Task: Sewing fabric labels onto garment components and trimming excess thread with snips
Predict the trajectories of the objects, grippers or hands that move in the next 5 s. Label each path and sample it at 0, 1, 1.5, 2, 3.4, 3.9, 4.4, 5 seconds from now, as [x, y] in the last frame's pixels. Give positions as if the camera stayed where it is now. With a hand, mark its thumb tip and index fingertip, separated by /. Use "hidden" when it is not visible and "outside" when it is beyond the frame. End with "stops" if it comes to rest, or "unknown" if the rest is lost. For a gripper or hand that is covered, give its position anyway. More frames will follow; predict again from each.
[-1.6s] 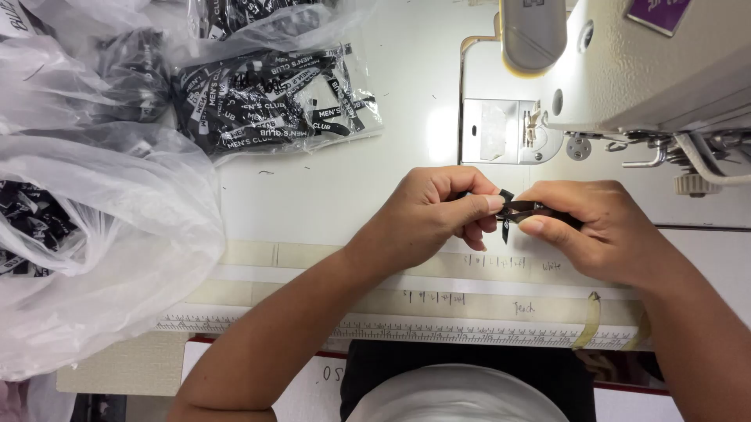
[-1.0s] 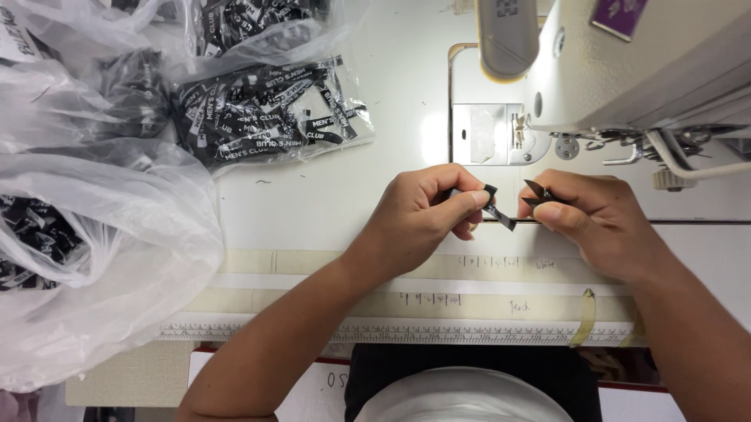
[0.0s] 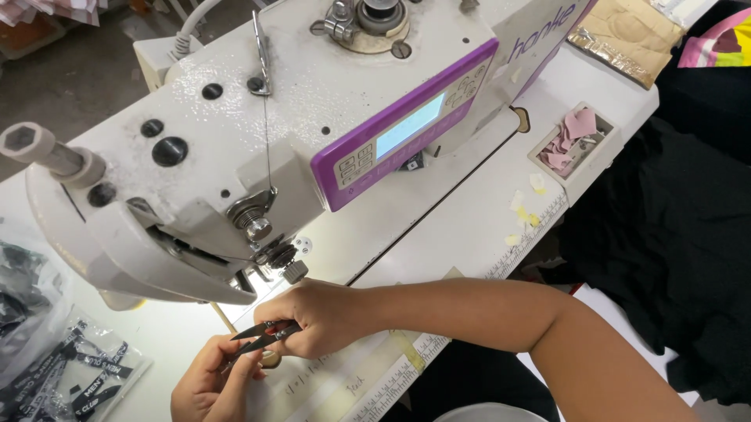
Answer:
black thread snips: [268, 333] [269, 334] [311, 279] [301, 270] [299, 298] [300, 297] [307, 293] [294, 281]
black Men's Club label with size tab: hidden hidden [269, 319] [268, 315] [242, 330] [248, 332] [261, 320] [268, 326]
left hand: [253, 349]/[259, 350] [254, 351]/[257, 354] [243, 319]/[256, 331] [244, 331]/[250, 342] [233, 339]/[241, 342] [237, 338]/[247, 340] [230, 342]/[235, 314] [246, 341]/[254, 346]
right hand: [282, 343]/[292, 337] [279, 347]/[293, 334] [287, 291]/[290, 295] [285, 290]/[295, 298] [293, 315]/[320, 309] [294, 311]/[317, 310] [286, 306]/[289, 309] [285, 309]/[299, 319]

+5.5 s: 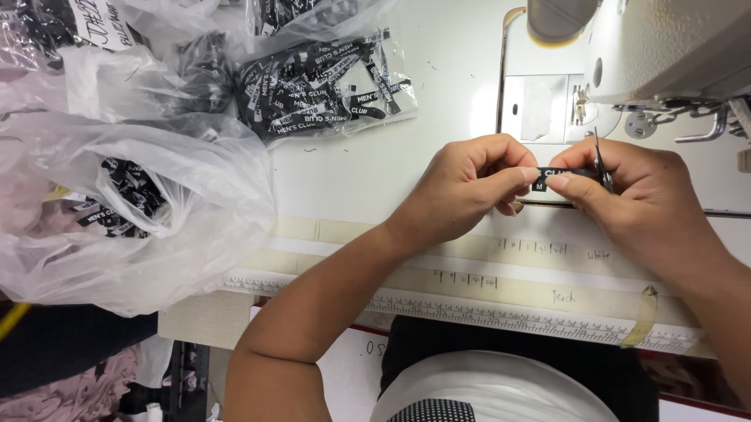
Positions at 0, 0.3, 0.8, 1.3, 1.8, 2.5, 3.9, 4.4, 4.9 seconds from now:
black thread snips: [602, 166] [609, 161] [607, 161] [606, 158] [613, 155] [531, 207] [608, 165] [601, 162] [613, 164]
black Men's Club label with size tab: [550, 176] [549, 174] [552, 172] [549, 165] [551, 163] [508, 152] [532, 169] [536, 165] [541, 171]
left hand: [534, 173]/[530, 185] [533, 171]/[529, 185] [532, 167]/[532, 180] [522, 163]/[536, 171] [528, 157]/[525, 169] [481, 145]/[488, 137] [503, 169]/[514, 181] [513, 165]/[526, 163] [546, 186]/[547, 178]
right hand: [556, 180]/[555, 185] [564, 179]/[555, 182] [558, 175]/[556, 184] [556, 167]/[562, 186] [556, 166]/[561, 171] [556, 198]/[527, 151] [561, 163]/[559, 180] [559, 156]/[557, 174] [558, 169]/[561, 190]

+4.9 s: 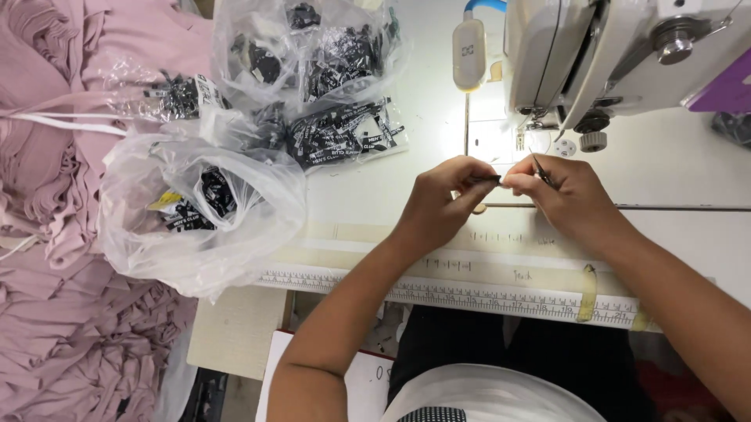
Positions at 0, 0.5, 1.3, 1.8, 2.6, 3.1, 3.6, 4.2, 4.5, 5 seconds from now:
black thread snips: [543, 173] [550, 161] [539, 183] [534, 183] [534, 184] [535, 186] [531, 189] [534, 186] stops
black Men's Club label with size tab: [493, 179] [498, 164] [489, 172] stops
left hand: [494, 186]/[495, 181] [492, 166]/[493, 170] [480, 164]/[479, 170] [481, 168]/[485, 162] [479, 167]/[478, 155] [479, 168]/[480, 157] [484, 173]/[484, 160] [478, 171]/[479, 156] [481, 169]/[482, 158] [482, 165]/[476, 155]
right hand: [507, 179]/[512, 195] [505, 171]/[501, 184] [527, 188]/[559, 193] [522, 183]/[557, 188] [521, 185]/[558, 191] [524, 185]/[557, 190] [524, 190]/[559, 202] [523, 187]/[558, 193] stops

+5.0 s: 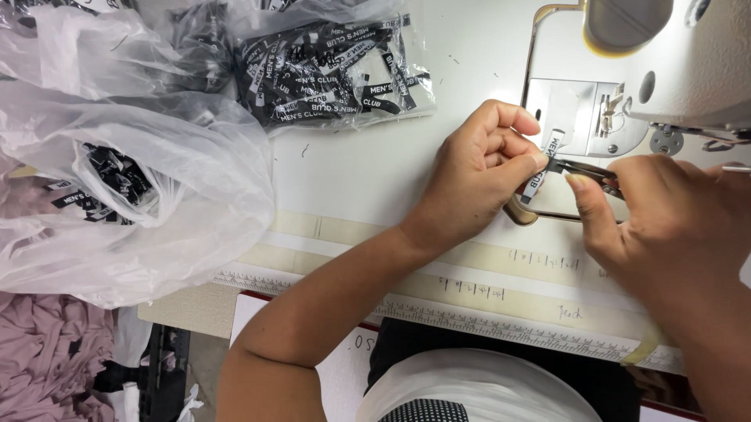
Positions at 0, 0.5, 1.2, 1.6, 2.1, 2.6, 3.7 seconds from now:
black thread snips: [591, 173] [585, 180] [582, 191] [616, 170] [618, 165] [589, 169] [590, 170]
black Men's Club label with size tab: [544, 165] [545, 167] [546, 161] [568, 160] [552, 168] [543, 160] [542, 161]
left hand: [542, 156]/[533, 136] [538, 156]/[533, 136] [534, 153]/[534, 134] [545, 176]/[563, 143] [551, 163]/[554, 137] [536, 155]/[536, 129] [534, 160]/[538, 129]
right hand: [579, 175]/[626, 198] [575, 177]/[615, 199] [567, 190]/[609, 207] [577, 176]/[583, 193] [574, 175]/[582, 180] [574, 167]/[617, 172] [576, 167]/[620, 177]

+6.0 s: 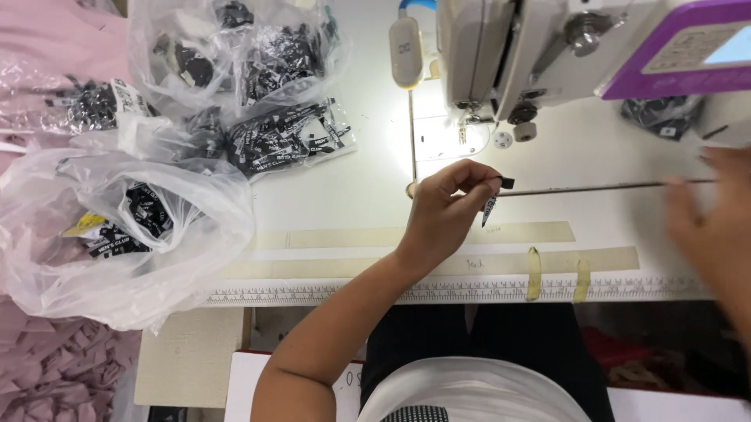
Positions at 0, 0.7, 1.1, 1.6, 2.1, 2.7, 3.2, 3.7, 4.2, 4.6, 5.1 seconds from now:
black Men's Club label with size tab: [492, 197] [449, 172] [445, 167] [446, 164] [431, 162] [436, 168] [449, 160] [432, 164] [435, 160] [434, 159] [444, 161]
left hand: [496, 184]/[496, 191] [444, 171]/[447, 153] [432, 161]/[436, 140] [431, 163]/[433, 149] [423, 157]/[425, 143] [423, 158]/[424, 142] [439, 164]/[440, 146] [426, 166]/[428, 149] [427, 161]/[424, 145] stops

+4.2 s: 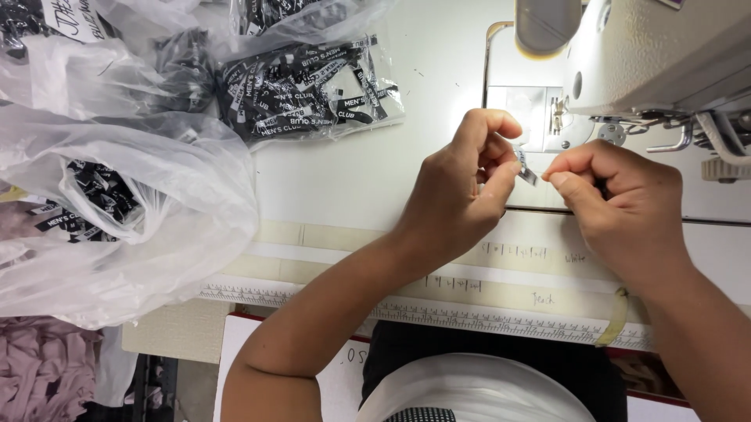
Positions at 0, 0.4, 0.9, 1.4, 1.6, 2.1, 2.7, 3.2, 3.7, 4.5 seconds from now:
black Men's Club label with size tab: [523, 166] [520, 165] [526, 162] [537, 166] [529, 188] [540, 178] [536, 169] [537, 166] [579, 184] [589, 266]
left hand: [509, 166]/[511, 141] [512, 161]/[507, 138] [516, 166]/[514, 137] [523, 167]/[521, 172] [506, 176]/[502, 181] [529, 176]/[519, 181] [515, 173]/[516, 175] [516, 170]/[512, 177] [427, 263]/[417, 277] [598, 271]/[585, 273]
right hand: [559, 174]/[551, 185] [521, 186]/[547, 163] [540, 176]/[537, 182] [546, 176]/[544, 184] [543, 184]/[539, 179] [545, 167]/[550, 185] [551, 155]/[542, 172] [552, 153]/[545, 169] [598, 180]/[593, 202] [604, 246]/[598, 266]

